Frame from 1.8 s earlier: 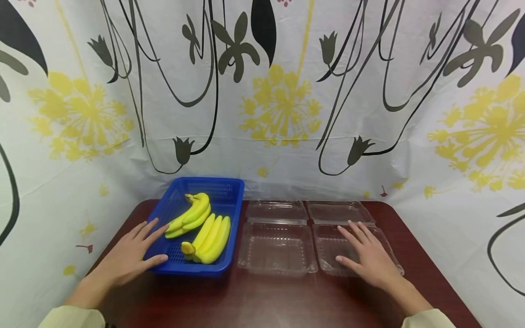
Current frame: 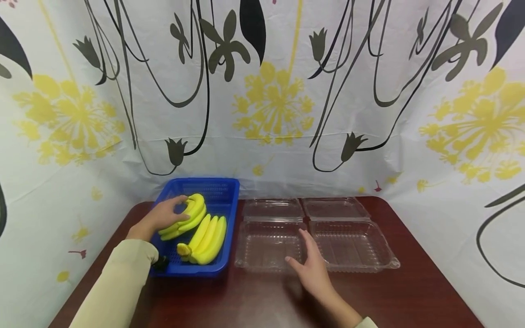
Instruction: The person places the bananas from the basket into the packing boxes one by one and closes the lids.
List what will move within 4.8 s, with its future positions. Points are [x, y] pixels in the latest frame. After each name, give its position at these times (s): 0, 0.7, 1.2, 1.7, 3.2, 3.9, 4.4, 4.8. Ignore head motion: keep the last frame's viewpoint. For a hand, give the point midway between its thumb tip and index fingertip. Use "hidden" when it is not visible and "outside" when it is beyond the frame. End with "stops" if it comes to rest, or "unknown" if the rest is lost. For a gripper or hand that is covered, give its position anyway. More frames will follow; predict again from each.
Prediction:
yellow banana bunch: [189, 216] [190, 216] [191, 216] [192, 208] [238, 195] [262, 203] [277, 209] [283, 222]
left hand: [194, 207] [196, 211] [197, 216] [197, 208] [235, 203] [260, 213] [275, 219] [281, 231]

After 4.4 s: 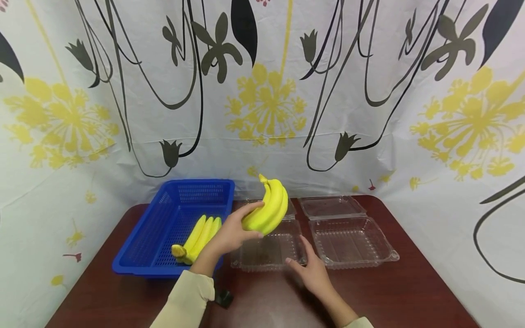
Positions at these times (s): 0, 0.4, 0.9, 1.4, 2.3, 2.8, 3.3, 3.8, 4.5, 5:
yellow banana bunch: [271, 209] [277, 222] [278, 237] [279, 243] [278, 251] [276, 252] [272, 254] stops
left hand: [269, 218] [274, 230] [275, 244] [274, 250] [270, 255] [264, 249] [255, 248] [246, 247] [245, 251] [245, 252]
right hand: [299, 247] [298, 247] [299, 246] [297, 247] [298, 247] [299, 248] [299, 244] [303, 224] [306, 205] [312, 206]

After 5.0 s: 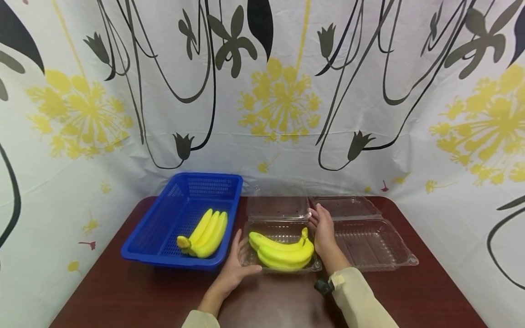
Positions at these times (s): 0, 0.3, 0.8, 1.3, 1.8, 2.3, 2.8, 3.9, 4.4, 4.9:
yellow banana bunch: [282, 252] [282, 252] [282, 252] [282, 252] [282, 252] [284, 250] [284, 245] [283, 236] [283, 235] [281, 231]
left hand: [254, 248] [255, 248] [255, 248] [256, 248] [253, 243] [254, 245] [256, 242] [256, 237] [256, 236] [249, 231]
right hand: [323, 205] [326, 205] [329, 206] [328, 210] [318, 223] [314, 233] [314, 228] [322, 228] [322, 227] [317, 228]

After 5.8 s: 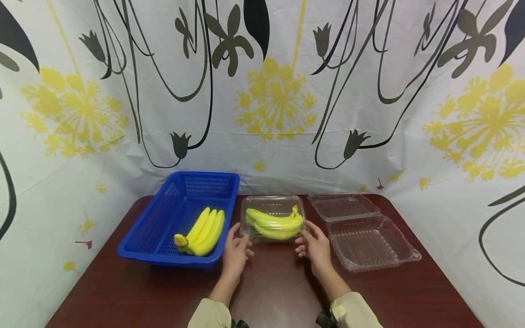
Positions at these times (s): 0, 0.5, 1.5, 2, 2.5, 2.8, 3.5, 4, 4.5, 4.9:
clear plastic clamshell box: [363, 234] [363, 234] [363, 234] [363, 234] [363, 234] [363, 234] [359, 235] [353, 234] [346, 236] [340, 236]
left hand: [247, 229] [255, 230] [223, 228] [204, 237] [197, 244] [196, 247] [190, 248] [190, 246] [188, 243] [186, 240]
right hand: [309, 226] [309, 229] [338, 224] [352, 222] [366, 222] [377, 223] [389, 232] [390, 235] [383, 236] [378, 236]

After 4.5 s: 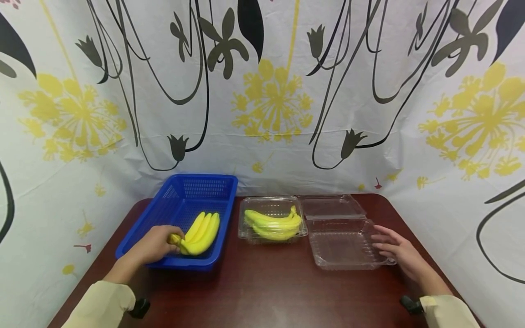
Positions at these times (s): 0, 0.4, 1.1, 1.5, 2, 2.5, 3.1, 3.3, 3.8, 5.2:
yellow banana bunch: [199, 235] [196, 232] [197, 214] [209, 203] [234, 205] [253, 208] [275, 218] [287, 225] [303, 237] [328, 245]
clear plastic clamshell box: [344, 235] [337, 236] [330, 236] stops
left hand: [187, 245] [185, 242] [185, 228] [195, 222] [220, 223] [237, 223] [260, 231] [272, 236] [289, 242] [306, 242]
right hand: [381, 235] [376, 235] [369, 234] stops

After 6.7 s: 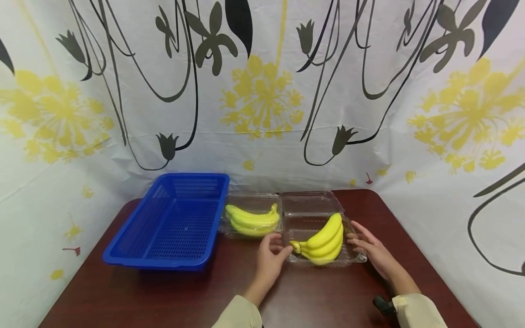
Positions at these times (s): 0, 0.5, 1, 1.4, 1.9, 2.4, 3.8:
clear plastic clamshell box: [319, 231] [320, 233] [319, 233] [319, 233] [321, 231] [322, 228] [324, 241]
left hand: [292, 242] [294, 246] [297, 248] [298, 251] [297, 251] [297, 251] [295, 247]
right hand: [359, 230] [361, 219] [361, 199] [359, 200] [368, 201] stops

